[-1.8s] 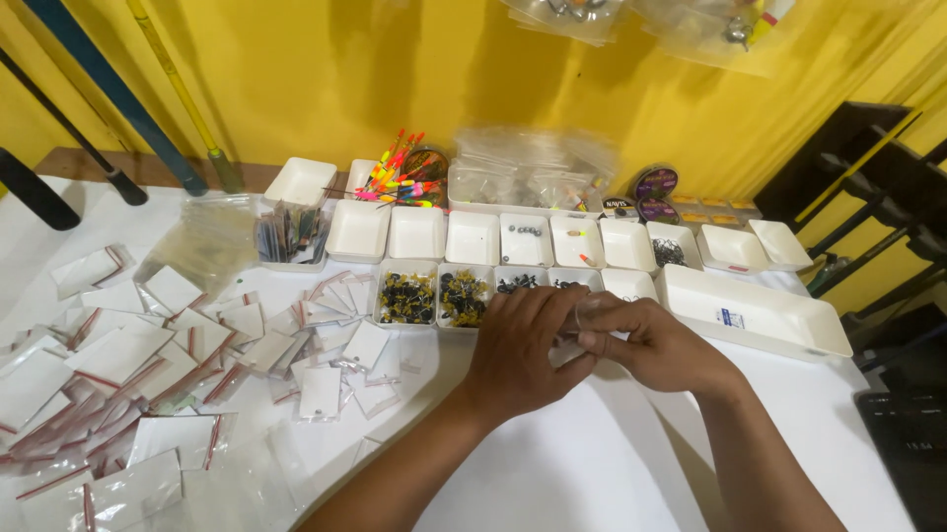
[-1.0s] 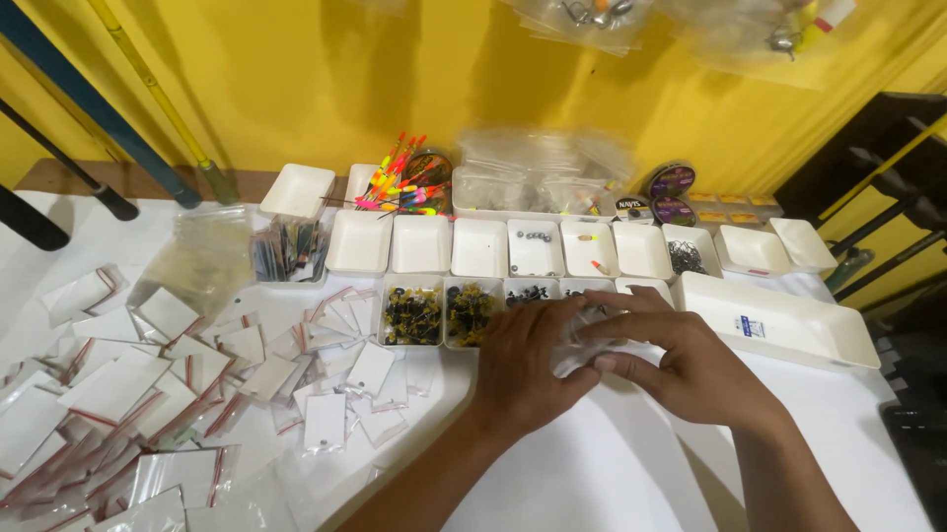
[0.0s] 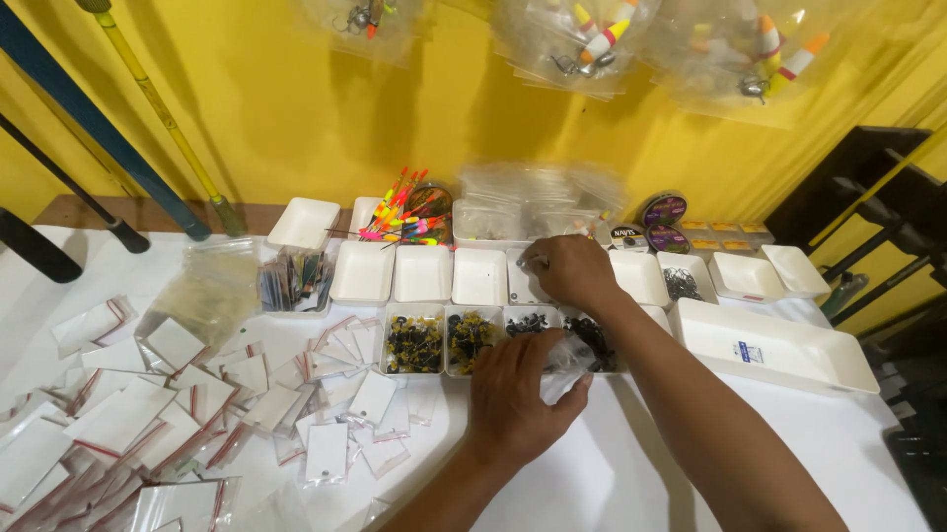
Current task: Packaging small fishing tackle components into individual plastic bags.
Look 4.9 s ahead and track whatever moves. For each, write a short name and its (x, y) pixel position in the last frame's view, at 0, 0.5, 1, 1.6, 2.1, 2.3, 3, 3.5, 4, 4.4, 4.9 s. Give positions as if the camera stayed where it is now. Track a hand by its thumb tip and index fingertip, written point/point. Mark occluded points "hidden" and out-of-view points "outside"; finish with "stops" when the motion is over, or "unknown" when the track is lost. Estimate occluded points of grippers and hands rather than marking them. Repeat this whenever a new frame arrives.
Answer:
clear plastic zip bag: (565, 365) (563, 362) (542, 342) (552, 349) (550, 347) (552, 347) (553, 348) (565, 347) (570, 357) stops
small gray metal sinker: hidden hidden (518, 261) (556, 319) hidden hidden hidden hidden hidden hidden hidden
small orange bead float: (593, 294) (593, 294) (593, 294) (593, 294) (593, 294) (593, 294) (593, 273) (584, 325) (572, 358) hidden hidden
left hand: (581, 375)/(562, 337) (579, 372)/(556, 334) (567, 354)/(534, 316) (580, 369)/(542, 312) (581, 368)/(544, 313) (582, 367)/(548, 315) (583, 363)/(547, 313) (588, 376)/(553, 316) (599, 386)/(562, 321) stops
right hand: (533, 265)/(525, 262) (522, 269)/(523, 267) (528, 261)/(524, 263) (567, 328)/(561, 318) (607, 289)/(604, 281) (595, 297)/(607, 288) (595, 273)/(600, 278) (581, 338)/(571, 328) (588, 353)/(580, 344) (649, 331)/(642, 321) (630, 356)/(627, 338)

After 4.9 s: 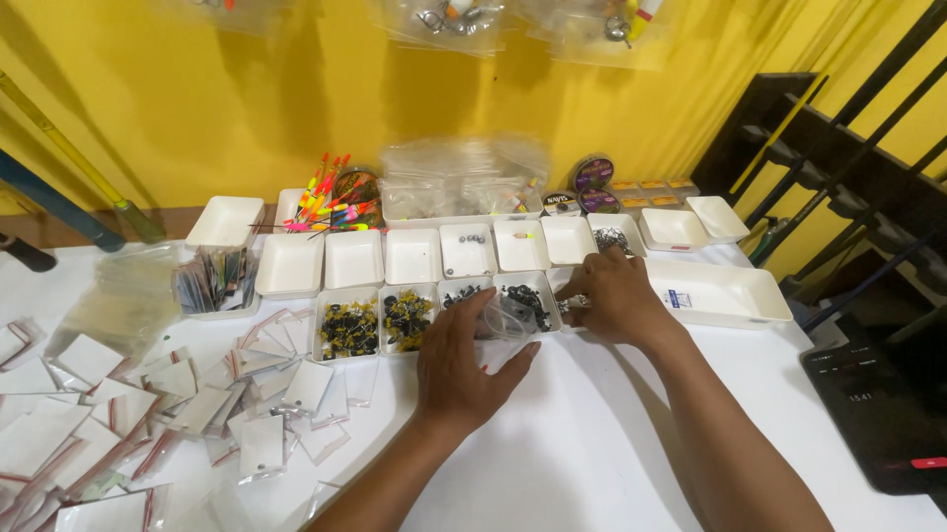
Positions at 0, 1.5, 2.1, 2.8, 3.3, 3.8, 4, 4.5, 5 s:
clear plastic zip bag: (503, 325) (510, 328) (509, 329) (514, 332) (514, 344) (514, 347) (501, 328) (507, 328) (512, 295)
small silver swivel: hidden hidden hidden (570, 287) (520, 329) hidden hidden hidden hidden
left hand: (531, 349)/(492, 292) (535, 355)/(499, 296) (534, 356)/(499, 295) (536, 359)/(505, 300) (539, 364)/(507, 302) (546, 371)/(511, 305) (537, 351)/(479, 285) (500, 303)/(493, 303) (475, 288)/(436, 263)
right hand: (568, 318)/(564, 301) (599, 289)/(596, 289) (596, 301)/(594, 293) (576, 287)/(576, 287) (529, 334)/(532, 332) (532, 347)/(531, 339) (530, 319)/(527, 291) (522, 316)/(517, 314) (516, 302)/(516, 292)

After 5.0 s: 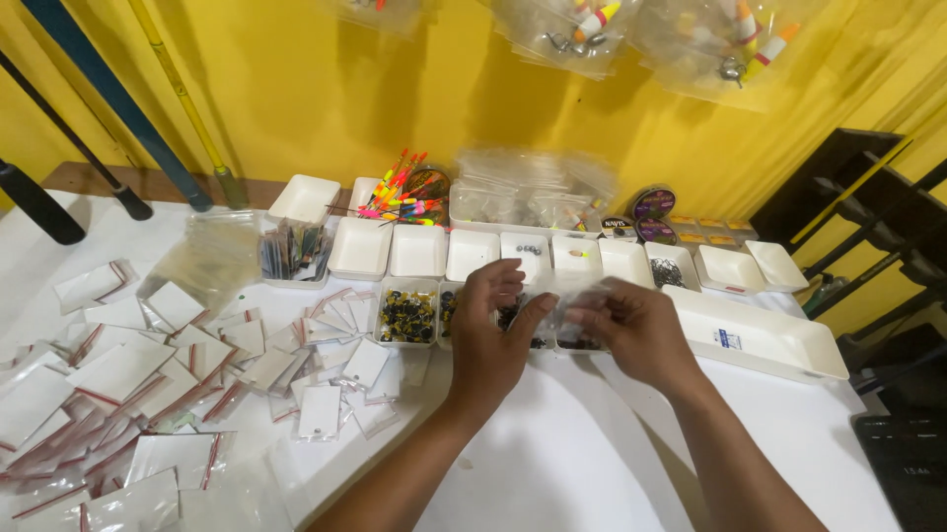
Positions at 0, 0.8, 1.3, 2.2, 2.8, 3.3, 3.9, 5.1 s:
clear plastic zip bag: (570, 307) (565, 209) hidden hidden hidden hidden hidden hidden
clear plastic zip bag: hidden hidden (263, 497) (263, 497) hidden hidden (320, 473) (486, 353)
left hand: (548, 293)/(510, 265) (565, 318)/(552, 332) (571, 327)/(558, 331) (621, 372)/(610, 371) (555, 322)/(547, 317) (617, 289)/(615, 285) outside/(319, 437) (464, 358)/(473, 330)
right hand: (573, 315)/(575, 305) (559, 214)/(564, 214) (554, 230)/(567, 215) (558, 279)/(570, 258) (561, 300)/(567, 277) (539, 327)/(533, 320) (533, 338)/(532, 323) (519, 377)/(511, 331)

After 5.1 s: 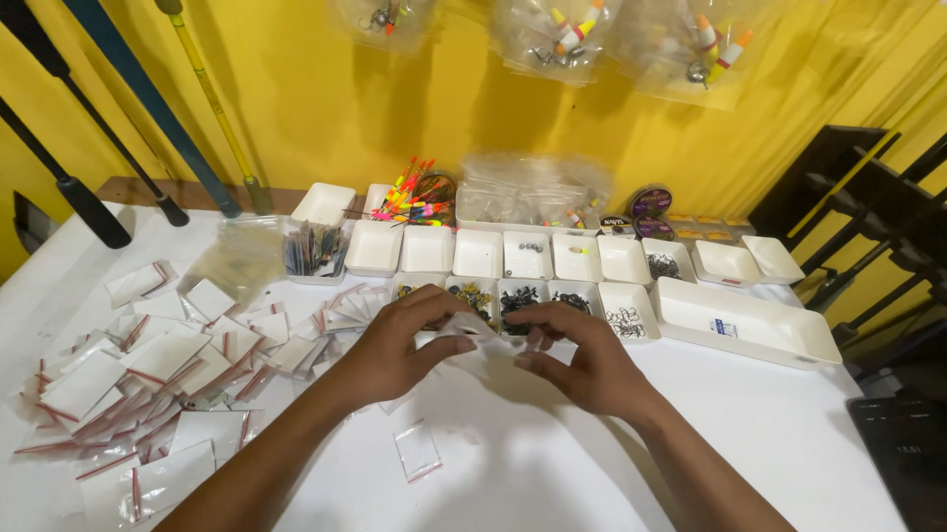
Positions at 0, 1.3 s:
clear plastic zip bag: (488, 337) (530, 302)
left hand: (468, 342)/(476, 317) (493, 285)/(491, 253)
right hand: (519, 359)/(511, 318) (564, 316)/(572, 317)

